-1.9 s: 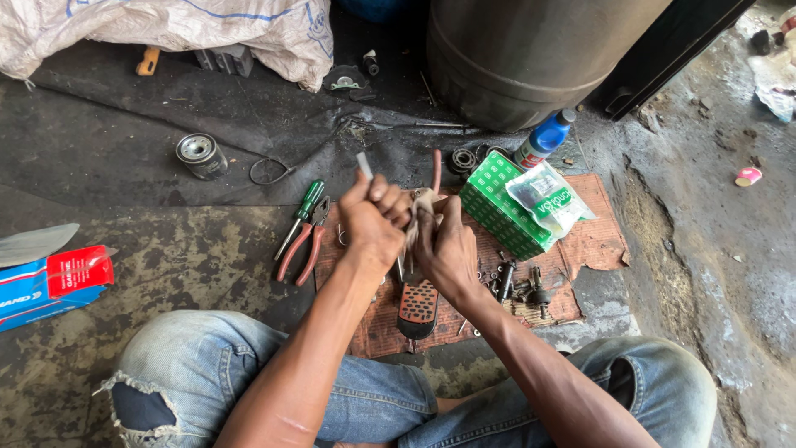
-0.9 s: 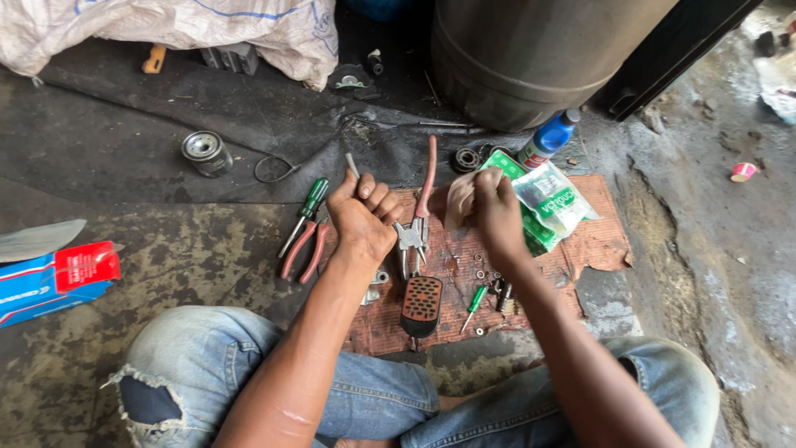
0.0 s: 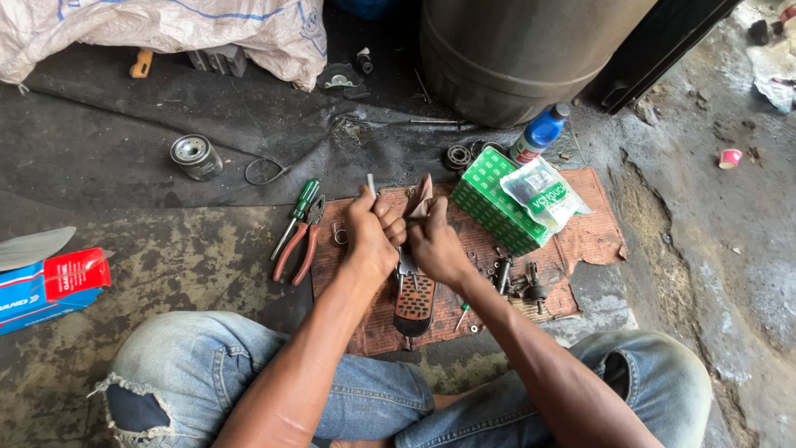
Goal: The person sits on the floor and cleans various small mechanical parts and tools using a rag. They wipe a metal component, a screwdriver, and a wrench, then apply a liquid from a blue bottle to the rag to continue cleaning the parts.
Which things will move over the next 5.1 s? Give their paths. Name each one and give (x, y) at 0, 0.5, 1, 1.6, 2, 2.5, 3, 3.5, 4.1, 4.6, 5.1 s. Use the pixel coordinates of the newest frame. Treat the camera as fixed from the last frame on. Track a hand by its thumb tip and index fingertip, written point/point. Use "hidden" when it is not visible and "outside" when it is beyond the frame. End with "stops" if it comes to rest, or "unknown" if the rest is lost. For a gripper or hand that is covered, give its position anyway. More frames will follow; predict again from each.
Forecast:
red-handled long-nose pliers: (407, 255) (353, 224) (281, 253) (289, 236) stops
dirty brown rag: (420, 207) (473, 200) (452, 220) (465, 208) (432, 212) (473, 184) (454, 193) (438, 201) (428, 229) (430, 227) (469, 216)
long silver ring wrench: (413, 232) (413, 232) (413, 232) (412, 216) (444, 180) (461, 222) (446, 231) (458, 195) (427, 190) (393, 196) (378, 182)
left hand: (362, 186)/(375, 211) (332, 150)/(348, 184) (318, 200)/(317, 196) (404, 259)/(404, 256) (426, 228)/(427, 233) (441, 251)/(439, 253) (435, 258)/(430, 257) (425, 232)/(422, 237) (416, 219)/(415, 227) (381, 174)/(394, 192) (369, 172)/(372, 173)
right hand: (417, 224)/(428, 212) (486, 185)/(490, 174) (450, 222)/(459, 220) (471, 202)/(477, 193) (438, 208)/(425, 212) (499, 167)/(473, 176) (468, 188)/(450, 179) (452, 196)/(435, 203) (430, 206)/(427, 217) (436, 220)/(429, 220) (472, 217)/(458, 186)

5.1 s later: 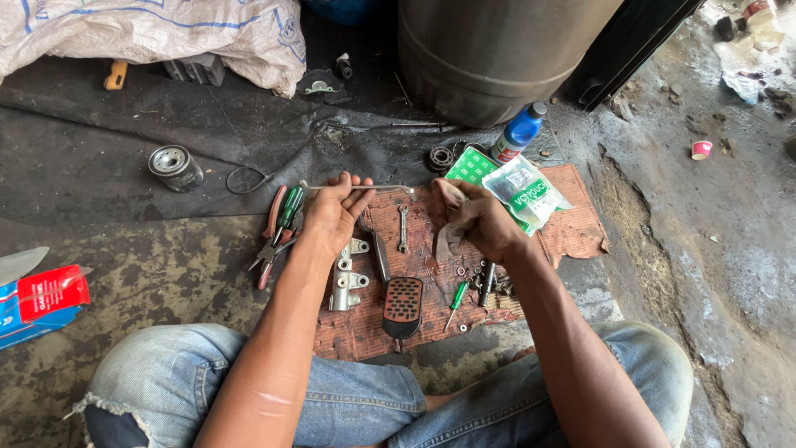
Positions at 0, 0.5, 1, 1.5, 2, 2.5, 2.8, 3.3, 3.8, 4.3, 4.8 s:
dirty brown rag: (450, 218) (421, 232) (412, 233) (410, 229) (413, 230) (426, 227) (431, 227) (417, 231) (425, 229) (411, 234) (440, 207)
long silver ring wrench: (357, 187) (361, 187) (373, 193) (382, 196) (388, 196) (389, 199) (385, 198) (376, 203) (364, 201) (359, 201) (408, 199)
left hand: (350, 178)/(352, 178) (359, 179)/(361, 175) (372, 187)/(371, 185) (380, 190)/(377, 189) (384, 193)/(389, 191) (385, 194)/(390, 192) (384, 194)/(384, 192) (377, 196)/(380, 196) (375, 200)/(362, 197) (364, 199)/(360, 194) (401, 192)/(408, 216)
right hand: (453, 218)/(438, 189) (426, 215)/(425, 223) (425, 207)/(419, 207) (430, 215)/(427, 214) (431, 197)/(428, 193) (438, 195)/(436, 184) (441, 199)/(435, 185) (429, 201)/(423, 196) (427, 209)/(424, 203) (411, 229)/(410, 196) (457, 181)/(450, 186)

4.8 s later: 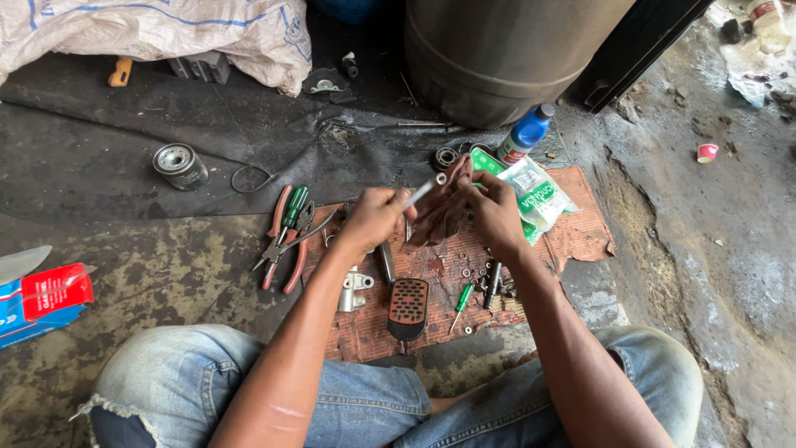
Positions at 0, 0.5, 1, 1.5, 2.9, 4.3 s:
dirty brown rag: (444, 208) (440, 214) (439, 216) (443, 224) (431, 230) (430, 194)
left hand: (405, 192)/(412, 217) (411, 193)/(413, 200) (426, 200)/(426, 208) (426, 206)/(423, 225) (420, 205)/(419, 223) (408, 217)/(403, 231)
right hand: (462, 182)/(454, 186) (458, 186)/(456, 189) (455, 181)/(452, 182) (457, 189)/(455, 182) (452, 194)/(446, 187) (436, 193)/(427, 181)

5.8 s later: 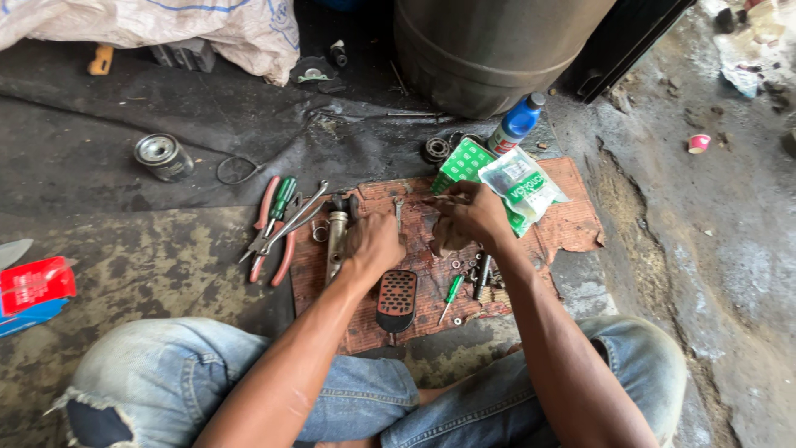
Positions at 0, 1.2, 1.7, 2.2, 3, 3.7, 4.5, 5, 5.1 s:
dirty brown rag: (446, 230) (446, 238) (435, 190) (429, 209) (413, 217) (422, 220) (443, 204) (412, 218) (409, 217)
small open-end wrench: (398, 214) (400, 219) (400, 209) (425, 202) (427, 183) (426, 184) (341, 183) (392, 201) (388, 199)
left hand: (379, 245)/(383, 247) (397, 230)/(392, 224) (400, 221)/(391, 210) (424, 244)/(422, 234) (406, 241)/(412, 235) (390, 224)/(390, 212) (348, 179)/(354, 180) (396, 206)/(397, 209) (394, 201)/(396, 209)
right hand: (437, 202)/(444, 203) (424, 217)/(439, 207) (459, 178)/(445, 172) (443, 174)/(437, 187) (415, 202)/(411, 212) (420, 213)/(423, 212) (436, 210)/(436, 196) (397, 224)/(400, 217) (396, 224)/(404, 221)

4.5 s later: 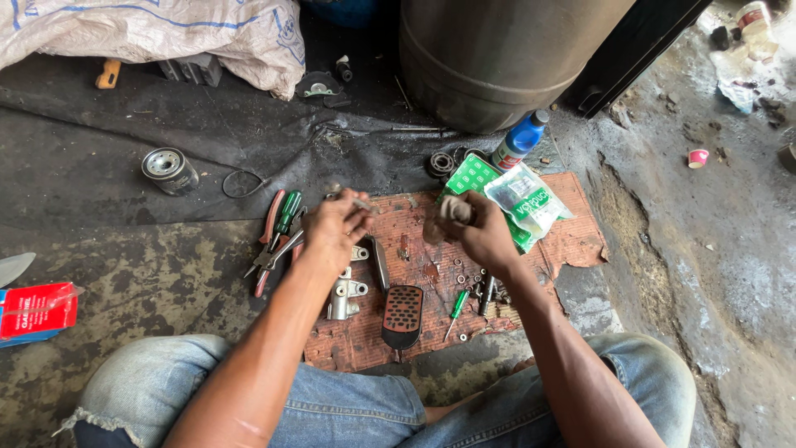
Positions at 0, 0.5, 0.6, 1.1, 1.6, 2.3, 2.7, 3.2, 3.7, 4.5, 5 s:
dirty brown rag: (448, 218) (417, 232) (413, 231) (449, 220) (418, 225) (425, 219) (432, 214) (427, 212) (411, 229) (438, 236) (431, 255)
small open-end wrench: (348, 199) (398, 217) (394, 216) (396, 210) (395, 218) (362, 203) (381, 213) (413, 233) (400, 226) (392, 213) (414, 230)
left hand: (353, 192)/(359, 194) (401, 220)/(401, 223) (398, 215)/(401, 223) (395, 209)/(396, 213) (397, 218)/(400, 221) (366, 197)/(375, 203) (389, 218)/(396, 218) (403, 250)/(413, 245) (392, 242)/(396, 229) (401, 221)/(402, 222) (394, 241)/(414, 234)
right hand: (440, 224)/(440, 210) (401, 238)/(404, 231) (400, 238)/(408, 234) (450, 196)/(453, 197) (409, 229)/(409, 222) (438, 198)/(429, 201) (448, 198)/(437, 197) (426, 210)/(433, 210) (412, 218)/(407, 223) (441, 223)/(435, 219) (427, 221)/(427, 218)

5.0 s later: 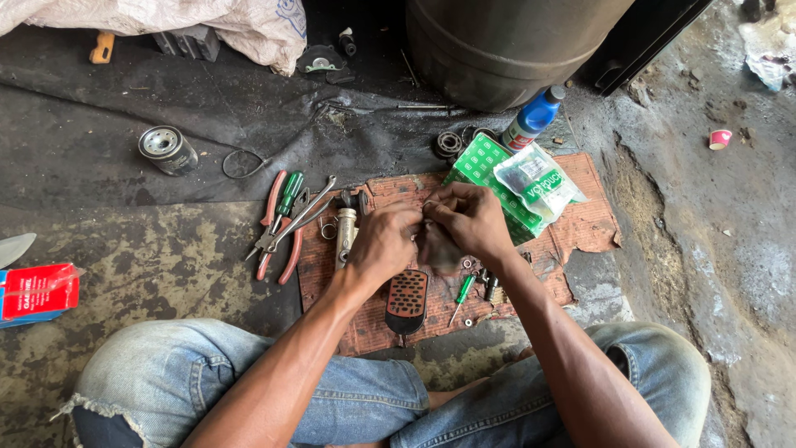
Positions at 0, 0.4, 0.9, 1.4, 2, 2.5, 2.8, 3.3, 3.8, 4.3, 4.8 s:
dirty brown rag: (437, 244) (455, 226) (428, 236) (422, 245) (442, 235) (428, 234) (420, 249) (425, 221) (459, 210) (483, 245) (467, 252)
small open-end wrench: (419, 218) (417, 221) (396, 209) (396, 215) (401, 216) (391, 209) (404, 219) (406, 226) (349, 197) (324, 205) (303, 212)
left hand: (398, 229)/(419, 222) (406, 231)/(424, 222) (389, 199)/(390, 201) (391, 206)/(389, 204) (400, 209)/(396, 207) (381, 197)/(381, 199) (406, 215)/(401, 213) (415, 218)/(420, 220) (350, 173)/(349, 189) (320, 204)/(307, 196) (345, 254)/(316, 212)
right hand: (433, 208)/(433, 206) (455, 193)/(453, 186) (436, 232)/(427, 221) (423, 229)/(417, 220) (441, 199)/(440, 190) (437, 216)/(430, 215) (428, 217)/(427, 208) (420, 206)/(422, 203) (467, 173)/(461, 180) (457, 218)/(470, 219) (439, 231)/(455, 233)

